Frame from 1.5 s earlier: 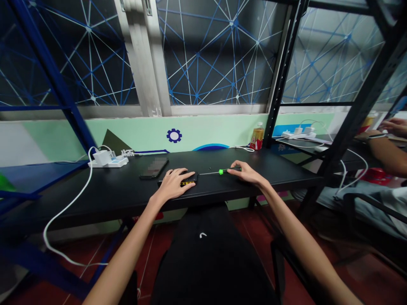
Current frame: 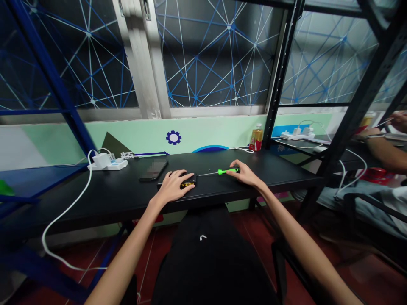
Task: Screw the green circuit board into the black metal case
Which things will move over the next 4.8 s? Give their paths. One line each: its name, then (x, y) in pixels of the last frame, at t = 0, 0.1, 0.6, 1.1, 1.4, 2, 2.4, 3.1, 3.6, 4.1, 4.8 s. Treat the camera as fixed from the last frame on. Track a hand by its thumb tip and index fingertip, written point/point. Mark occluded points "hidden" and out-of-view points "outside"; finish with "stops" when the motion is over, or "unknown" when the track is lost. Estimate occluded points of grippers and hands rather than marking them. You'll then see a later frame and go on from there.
green and black screwdriver: (221, 172) (221, 171) (221, 171) (221, 171) (221, 171) (228, 164) (227, 165) (218, 169) stops
right hand: (227, 172)/(231, 169) (227, 169)/(232, 171) (228, 165)/(234, 171) (228, 169)/(232, 168) (228, 165)/(231, 170) (235, 159)/(240, 161) (233, 160)/(238, 162) (225, 162)/(230, 163) (225, 163)/(229, 164) (224, 163)/(229, 164) (222, 166)/(227, 166)

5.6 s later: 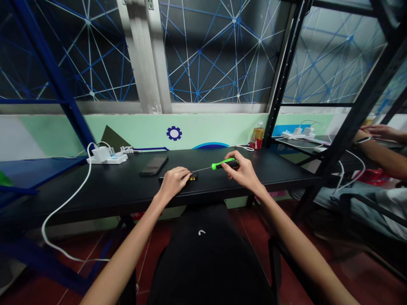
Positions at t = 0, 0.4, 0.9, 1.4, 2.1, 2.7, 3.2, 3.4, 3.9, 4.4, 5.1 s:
green and black screwdriver: (215, 166) (216, 166) (216, 166) (219, 164) (229, 160) (225, 161) (225, 162) (225, 161) (224, 162) (223, 168) (223, 172)
black metal case: (179, 176) (179, 176) (179, 176) (179, 176) (180, 175) (179, 167) (179, 168) (179, 168) (179, 167) (179, 173) (179, 176)
left hand: (190, 173)/(191, 176) (191, 173)/(191, 176) (191, 172)/(193, 175) (192, 174)/(195, 175) (195, 179)/(196, 171) (191, 170)/(190, 160) (191, 171)/(191, 161) (191, 170)/(191, 160) (191, 170)/(191, 160) (193, 176)/(194, 166) (195, 179)/(195, 171)
right hand: (223, 164)/(227, 162) (224, 163)/(227, 161) (224, 163)/(228, 161) (227, 161)/(231, 159) (237, 155)/(241, 156) (235, 156)/(238, 157) (233, 156)/(237, 157) (233, 156)/(237, 157) (233, 157)/(236, 156) (230, 161)/(234, 165) (229, 170)/(232, 167)

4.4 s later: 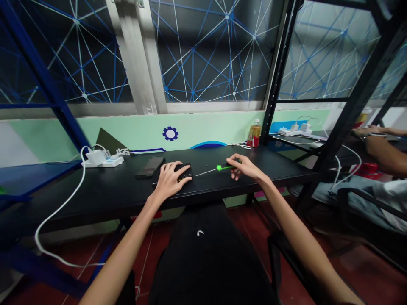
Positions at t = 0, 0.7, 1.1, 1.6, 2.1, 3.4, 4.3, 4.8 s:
right hand: (227, 160)/(230, 164) (226, 170)/(229, 166) (225, 166)/(231, 170) (226, 168)/(231, 169) (222, 168)/(229, 173) (224, 163)/(232, 170) (225, 172)/(231, 165) (227, 174)/(231, 170)

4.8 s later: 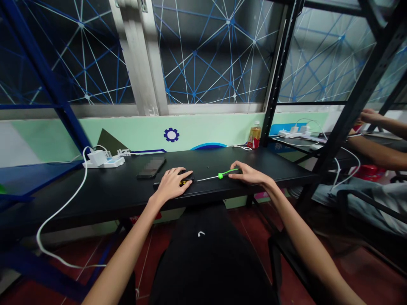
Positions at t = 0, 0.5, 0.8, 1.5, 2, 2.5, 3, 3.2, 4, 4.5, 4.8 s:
right hand: (228, 175)/(232, 171) (227, 172)/(231, 171) (226, 164)/(239, 173) (225, 168)/(232, 171) (225, 168)/(231, 170) (226, 167)/(230, 169) (224, 169)/(231, 170) (226, 165)/(232, 172) (224, 167)/(230, 172) (223, 167)/(229, 171) (223, 170)/(228, 171)

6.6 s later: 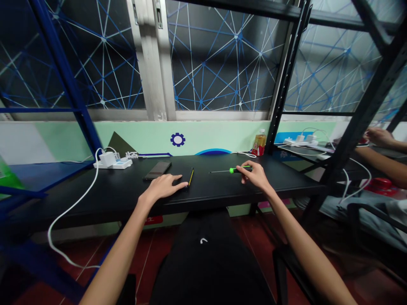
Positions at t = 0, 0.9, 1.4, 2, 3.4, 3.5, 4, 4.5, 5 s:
black metal case: (179, 178) (197, 180) (197, 180) (198, 180) (198, 179) (197, 179) (197, 178) (194, 178) (190, 178)
left hand: (186, 183)/(182, 176) (199, 178)/(200, 176) (198, 179)/(199, 179) (198, 179)/(200, 179) (197, 179)/(200, 179) (197, 179)/(200, 179) (194, 179)/(198, 180) (192, 179)/(193, 183) (187, 178)/(187, 183)

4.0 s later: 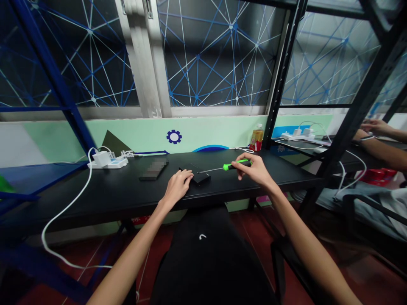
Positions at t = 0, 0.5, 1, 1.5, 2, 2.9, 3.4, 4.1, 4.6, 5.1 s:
left hand: (191, 176)/(195, 177) (188, 177)/(190, 180) (183, 176)/(183, 180) (182, 177)/(183, 181) (183, 177)/(183, 182) (183, 176)/(184, 182) (184, 176)/(183, 182) (184, 176)/(184, 179) stops
right hand: (232, 162)/(237, 165) (235, 162)/(239, 164) (236, 166)/(240, 168) (233, 167)/(237, 168) (231, 167)/(236, 169) (231, 167)/(236, 169) (231, 167)/(236, 168) (234, 173)/(238, 168) stops

